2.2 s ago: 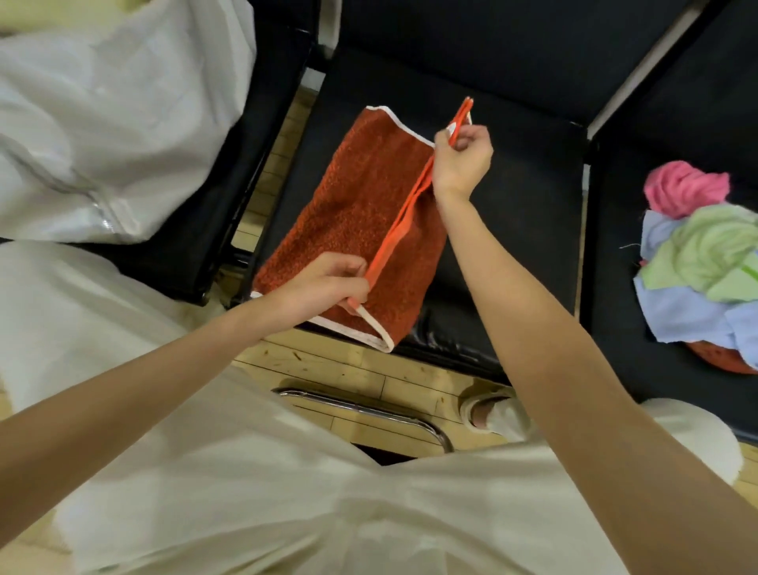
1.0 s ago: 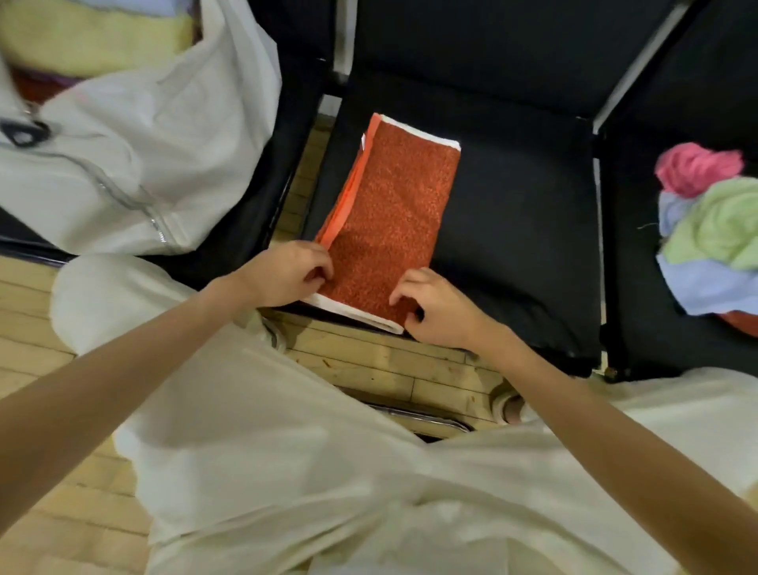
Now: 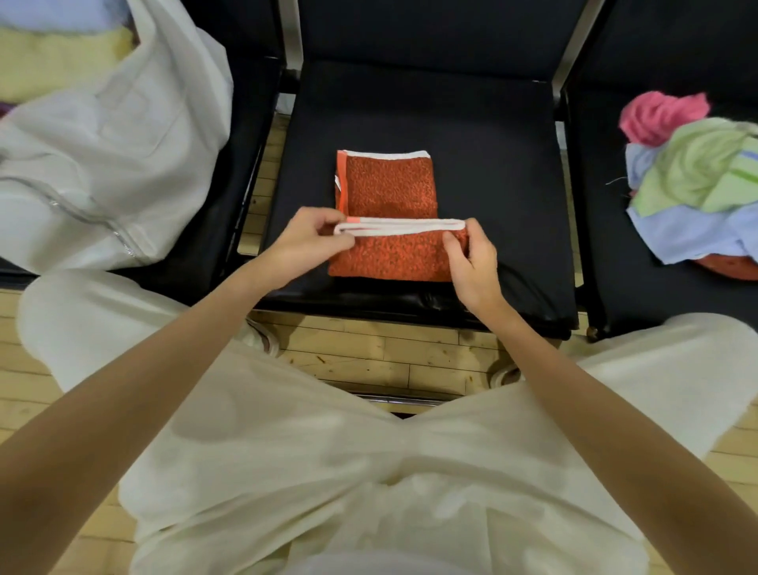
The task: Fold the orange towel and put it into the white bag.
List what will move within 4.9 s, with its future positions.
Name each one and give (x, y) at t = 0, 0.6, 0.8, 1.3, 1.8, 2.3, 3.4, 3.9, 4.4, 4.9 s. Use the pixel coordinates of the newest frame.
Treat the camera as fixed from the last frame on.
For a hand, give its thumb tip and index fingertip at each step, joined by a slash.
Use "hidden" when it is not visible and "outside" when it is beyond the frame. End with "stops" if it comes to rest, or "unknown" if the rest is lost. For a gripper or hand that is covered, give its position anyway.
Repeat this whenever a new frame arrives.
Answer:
orange towel with white trim: (391, 219) (389, 211) (389, 211) (390, 214) (403, 240) (399, 230) (212, 130) (1, 54) outside outside
white zippered bag: (112, 154) (112, 154) (112, 154) (112, 154) (112, 154) (112, 154) (112, 154) (112, 154) (167, 191) (178, 180)
left hand: (350, 240)/(363, 238) (344, 223)/(332, 219) (337, 221)/(329, 201) (345, 272)/(359, 230) (354, 243)/(350, 243) (358, 231)/(326, 198) (192, 133)/(151, 103) (26, 65)/outside outside outside
right hand: (448, 234)/(453, 249) (437, 226)/(445, 239) (437, 232)/(450, 221) (428, 276)/(423, 239) (452, 231)/(461, 246) (434, 231)/(444, 227) (293, 184)/(307, 145) (108, 108)/(95, 70) outside outside/(9, 39)

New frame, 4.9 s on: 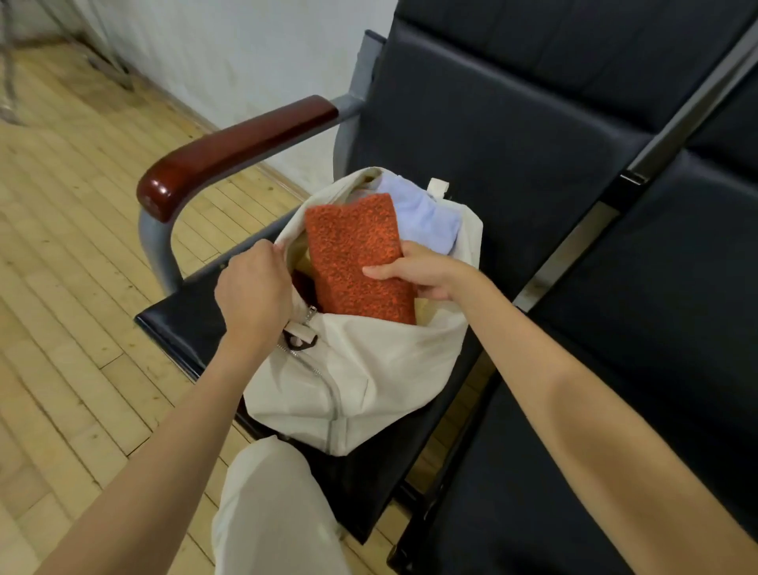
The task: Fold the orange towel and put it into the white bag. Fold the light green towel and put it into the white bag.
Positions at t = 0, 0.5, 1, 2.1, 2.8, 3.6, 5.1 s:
orange towel with white trim: (358, 258) (342, 282) (319, 297) (325, 287) stops
light green striped towel: outside outside outside outside outside outside (595, 565)
white zippered bag: (361, 332) (362, 336) (356, 335) (356, 302) stops
left hand: (270, 246)/(269, 260) (276, 234)/(273, 265) (270, 229)/(269, 260) (459, 363)/(451, 330) outside outside (505, 456)/(490, 446)
right hand: (358, 273)/(367, 253) (319, 278)/(331, 247) (300, 303)/(302, 290) (547, 419)/(547, 375) outside outside outside

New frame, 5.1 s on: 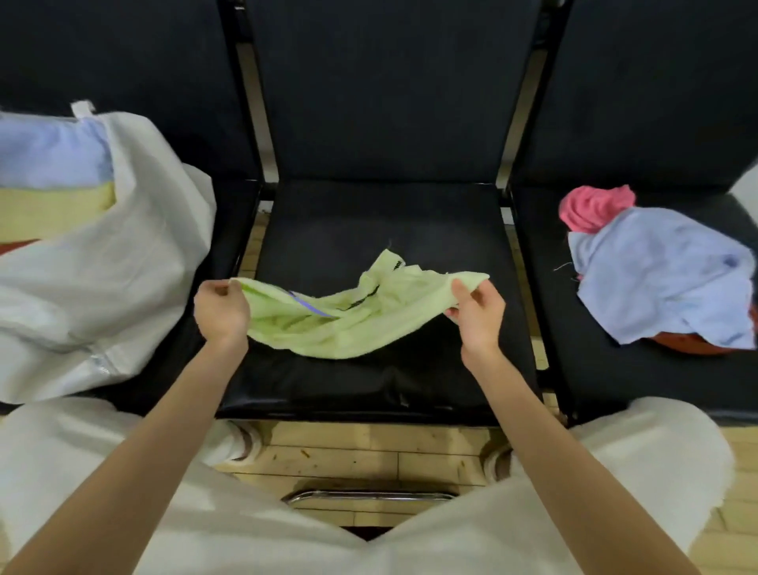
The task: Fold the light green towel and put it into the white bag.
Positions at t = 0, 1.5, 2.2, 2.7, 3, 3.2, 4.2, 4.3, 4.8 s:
light green striped towel: (355, 314) (345, 284) (362, 296) (342, 298) (340, 299) (342, 299) (372, 249) (371, 257) (337, 301)
left hand: (230, 283)/(229, 286) (148, 248)/(149, 245) (349, 300)/(346, 296) (410, 300)/(399, 305) (431, 305)/(407, 305) (416, 303)/(409, 309) (307, 119)/(312, 139) (285, 126)/(295, 145) (209, 271)/(220, 280)
right hand: (456, 284)/(452, 281) (504, 240)/(486, 254) (470, 293)/(469, 290) (490, 286)/(488, 279) (484, 283)/(481, 277) (492, 286)/(490, 279) (484, 260)/(479, 259) (487, 264)/(478, 263) (421, 222)/(423, 218)

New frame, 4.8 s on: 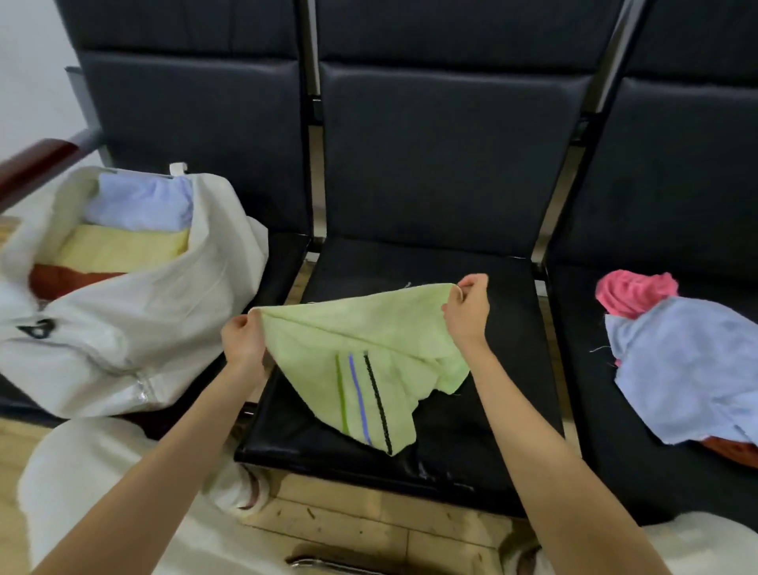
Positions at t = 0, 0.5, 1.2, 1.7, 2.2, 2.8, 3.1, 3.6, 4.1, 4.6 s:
light green striped towel: (365, 356) (357, 371) (355, 372) (366, 360) (384, 295) (384, 268) (411, 278) (424, 250) (434, 204) (402, 356)
left hand: (255, 316)/(263, 325) (277, 332)/(268, 319) (286, 323)/(283, 320) (258, 308)/(257, 309) (252, 182)/(252, 179) (223, 123)/(227, 121) (272, 139)/(291, 155) (308, 114)/(323, 124) (294, 160)/(316, 162) (277, 406)/(291, 411)
right hand: (455, 291)/(458, 288) (405, 344)/(393, 343) (379, 357)/(384, 350) (459, 333)/(459, 335) (532, 264)/(533, 267) (556, 220)/(546, 216) (557, 204)/(553, 212) (580, 185)/(567, 185) (575, 215)/(570, 204) (490, 428)/(485, 423)

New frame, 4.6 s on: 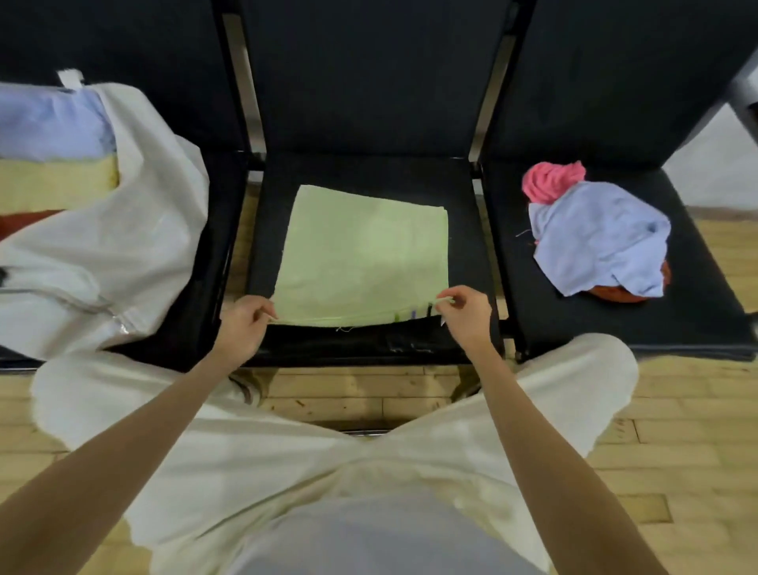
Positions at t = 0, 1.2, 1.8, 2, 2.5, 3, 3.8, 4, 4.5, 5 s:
light green striped towel: (365, 257) (364, 259) (358, 262) (369, 264) (333, 265) (330, 269) (336, 270) (337, 269) (352, 296) (354, 288)
left hand: (260, 316)/(274, 318) (424, 314)/(423, 310) (409, 323)/(404, 332) (417, 328)/(410, 339) (325, 319)/(316, 322) (285, 337)/(270, 346) (313, 336)/(308, 336) (323, 361)/(313, 332) (316, 331)/(322, 326) (323, 292)/(318, 285)
right hand: (442, 304)/(437, 300) (475, 303)/(468, 304) (440, 234)/(449, 227) (450, 219)/(455, 221) (347, 195)/(358, 194) (310, 220)/(316, 223) (367, 344)/(353, 327) (368, 332)/(359, 327) (394, 324)/(390, 332) (395, 299)/(399, 304)

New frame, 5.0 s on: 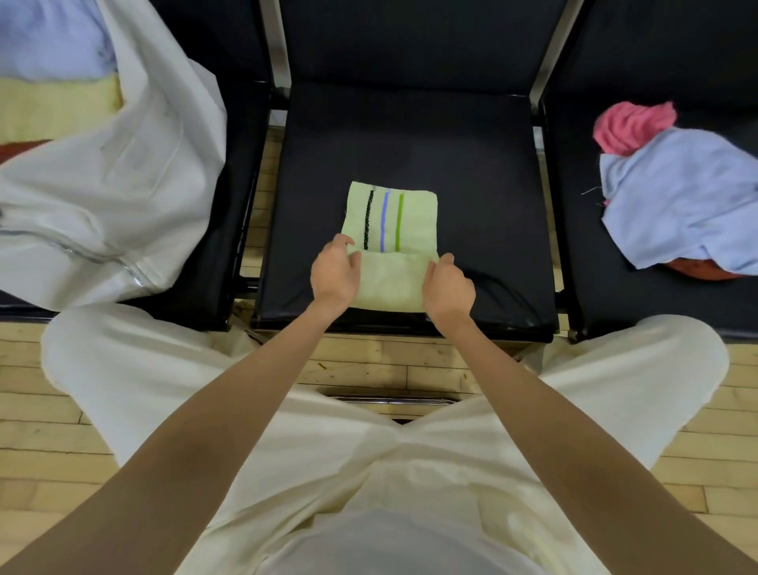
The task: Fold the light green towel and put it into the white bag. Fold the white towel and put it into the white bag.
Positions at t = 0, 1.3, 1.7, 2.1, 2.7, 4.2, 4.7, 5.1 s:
light green striped towel: (390, 249) (400, 277) (393, 267) (392, 265) (280, 192) outside hidden hidden
left hand: (354, 251)/(348, 243) (352, 256)/(351, 249) (353, 263)/(332, 232) (359, 261)/(337, 268) (233, 183)/(219, 182) (127, 73)/(94, 56) (502, 133)/(501, 86) (639, 219)/(644, 193)
right hand: (436, 263)/(440, 270) (440, 260)/(433, 267) (431, 264)/(438, 250) (429, 256)/(444, 254) (320, 191)/(335, 176) (227, 66)/(230, 6) (597, 172)/(637, 138) (722, 222)/outside

